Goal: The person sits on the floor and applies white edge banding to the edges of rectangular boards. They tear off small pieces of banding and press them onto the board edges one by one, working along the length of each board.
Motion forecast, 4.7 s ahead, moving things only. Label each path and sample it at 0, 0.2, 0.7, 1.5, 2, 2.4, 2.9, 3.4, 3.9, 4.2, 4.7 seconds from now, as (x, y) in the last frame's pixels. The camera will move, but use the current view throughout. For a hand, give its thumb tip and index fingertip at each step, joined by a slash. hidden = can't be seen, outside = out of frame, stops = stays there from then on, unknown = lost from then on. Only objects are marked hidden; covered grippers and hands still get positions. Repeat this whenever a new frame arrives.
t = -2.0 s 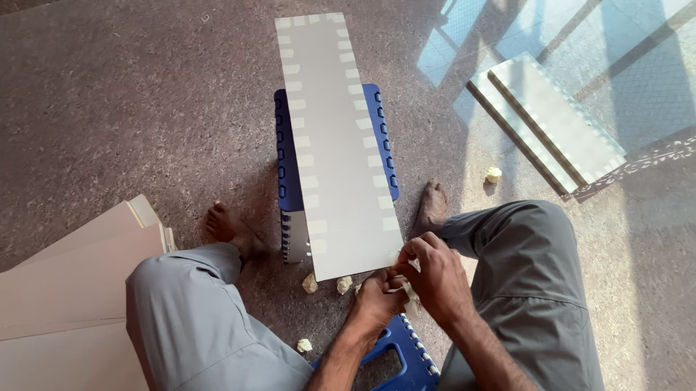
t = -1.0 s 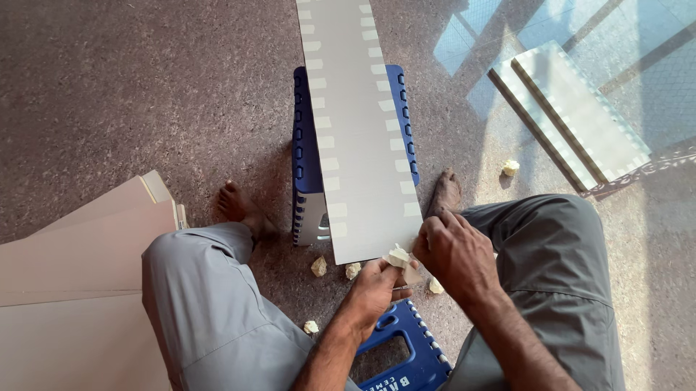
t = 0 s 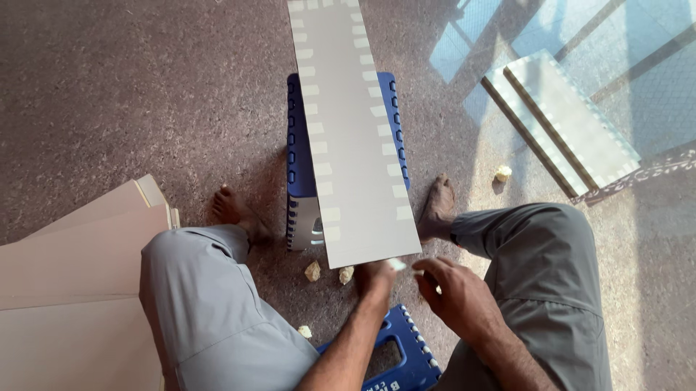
long white board with taped edges: (347, 124) (347, 124) (349, 126) (358, 126) (357, 127) (358, 130) (350, 144) (350, 142) (356, 150) (361, 148) (364, 149)
crumpled wad of masking tape: (396, 265) (381, 278) (292, 271) (341, 258) hidden hidden hidden hidden hidden hidden (414, 228)
left hand: (381, 262)/(385, 259) (369, 265)/(365, 254) (281, 263)/(293, 263) (334, 246)/(344, 245) (373, 189)/(368, 220) (394, 194)/(396, 209) (408, 193)/(410, 213) (418, 175)/(415, 199) (423, 174)/(436, 200) (442, 172)/(445, 193) (405, 202)/(418, 207)
right hand: (419, 282)/(417, 271) (412, 268)/(410, 255) (319, 266)/(343, 225) (401, 253)/(422, 197) (407, 243)/(424, 205) (439, 238)/(453, 201) (476, 215)/(473, 194) (474, 221)/(475, 217) (446, 251)/(442, 237) (440, 262)/(437, 251) (470, 228)/(470, 223)

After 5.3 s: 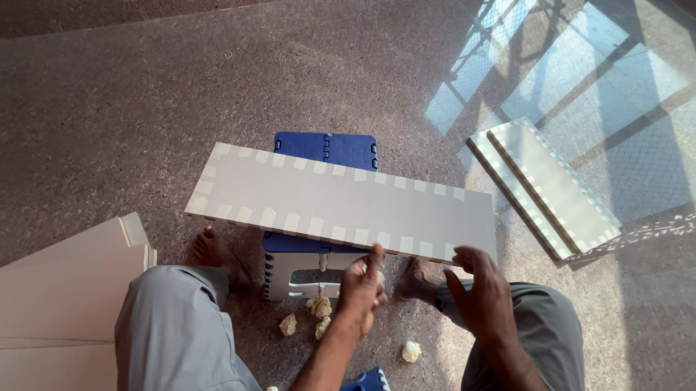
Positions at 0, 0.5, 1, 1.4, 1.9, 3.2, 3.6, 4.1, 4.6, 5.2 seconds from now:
long white board with taped edges: (344, 204) (339, 202) (340, 215) (325, 225) (322, 225) (325, 226) stops
crumpled wad of masking tape: (380, 280) (369, 277) (359, 273) (353, 290) (384, 302) hidden hidden hidden (381, 294) (399, 298)
left hand: (378, 244)/(387, 264) (366, 234)/(367, 265) (357, 236)/(361, 266) (347, 251)/(353, 282) (397, 272)/(389, 293) (437, 284)/(436, 281) (434, 264)/(428, 271) (383, 315)/(385, 310) (402, 281)/(400, 292) (399, 259)/(397, 280)
right hand: (447, 272)/(458, 253) (435, 272)/(463, 225) (427, 290)/(415, 240) (420, 284)/(459, 242) (439, 272)/(464, 238) (443, 338)/(425, 311) (432, 304)/(432, 287) (416, 274)/(436, 233) (422, 270)/(442, 239) (427, 287)/(438, 274)

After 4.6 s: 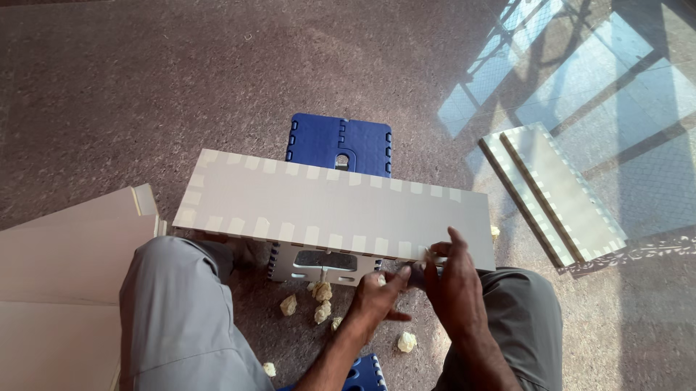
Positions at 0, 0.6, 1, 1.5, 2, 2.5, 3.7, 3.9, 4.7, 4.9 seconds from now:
crumpled wad of masking tape: (383, 281) (400, 286) (415, 290) (414, 296) (395, 275) (401, 277) (401, 276) (401, 280) (400, 292) (400, 295)
left hand: (405, 269)/(402, 281) (404, 248)/(400, 269) (423, 264)/(426, 279) (420, 274)/(423, 274) (419, 264)/(418, 266) (429, 264)/(426, 271) (423, 264)/(419, 267) (419, 255)/(413, 251) (397, 283)/(403, 274) (407, 274)/(408, 280)
right hand: (426, 260)/(449, 232) (429, 277)/(442, 266) (429, 291)/(434, 278) (429, 282)/(439, 267) (428, 304)/(439, 261) (414, 323)/(435, 267) (428, 284)/(437, 273) (432, 277)/(436, 270) (414, 255)/(423, 232) (424, 260)/(435, 236)

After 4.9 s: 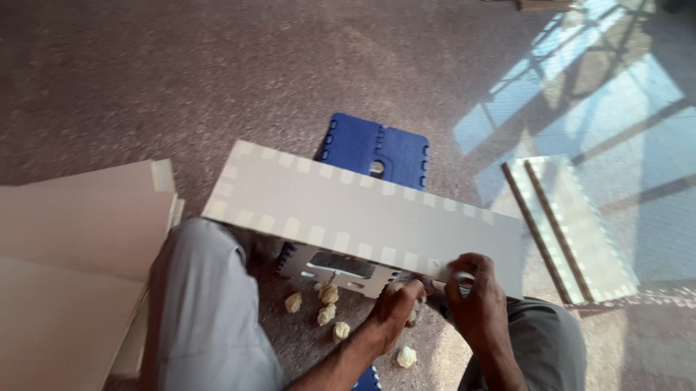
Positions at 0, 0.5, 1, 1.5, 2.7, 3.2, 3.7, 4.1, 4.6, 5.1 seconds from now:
crumpled wad of masking tape: (414, 312) (417, 292) (415, 281) hidden (407, 275) (389, 317) (367, 286) (385, 285) (384, 270) (349, 326)
left hand: (424, 291)/(425, 297) (413, 260)/(433, 279) (418, 288)/(408, 271) (408, 291)/(411, 297) (403, 263)/(407, 266) (396, 303)/(404, 304) (373, 267)/(378, 276) (387, 272)/(386, 282) (387, 270)/(373, 261) (344, 281)/(346, 284)
right hand: (445, 280)/(459, 257) (438, 272)/(451, 266) (430, 299)/(436, 282) (410, 265)/(427, 239) (397, 281)/(416, 254) (398, 260)/(411, 237) (403, 250)/(407, 234) (400, 285)/(404, 281) (390, 296)/(393, 272) (377, 254)/(391, 222)

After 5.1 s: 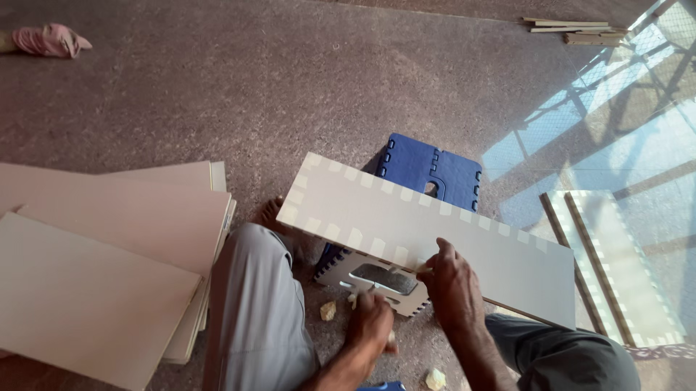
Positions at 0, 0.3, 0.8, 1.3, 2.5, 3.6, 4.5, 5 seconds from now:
crumpled wad of masking tape: (389, 338) hidden hidden hidden (404, 308) (398, 304) stops
left hand: (388, 293)/(388, 296) (403, 268)/(400, 286) (404, 253)/(389, 267) (407, 272)/(395, 276) (407, 269)/(413, 287) (397, 279)/(404, 277) (401, 275)/(405, 269) (401, 277)/(407, 275)
right hand: (422, 270)/(438, 241) (430, 267)/(442, 242) (431, 272)/(436, 261) (424, 291)/(432, 276) (418, 270)/(433, 244) (394, 272)/(413, 229) (397, 264)/(403, 234) (401, 267)/(411, 224)

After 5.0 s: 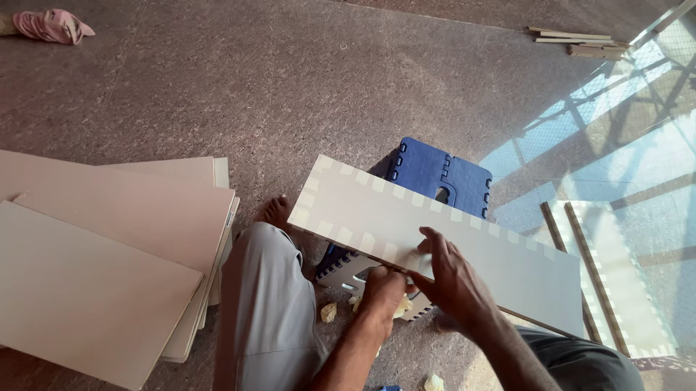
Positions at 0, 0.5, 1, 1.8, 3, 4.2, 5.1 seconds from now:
crumpled wad of masking tape: (401, 305) (401, 304) (401, 307) (400, 288) (404, 310) (395, 307) (381, 313)
left hand: (407, 282)/(413, 281) (404, 286)/(410, 280) (406, 288)/(409, 281) (396, 272)/(401, 278) (409, 299)/(407, 294) (398, 282)/(407, 286) (378, 296)/(385, 295)
right hand: (408, 272)/(420, 230) (409, 268)/(421, 228) (416, 262)/(426, 240) (418, 275)/(424, 262) (426, 298)/(438, 281) (419, 288)/(425, 276) (408, 286)/(400, 281)

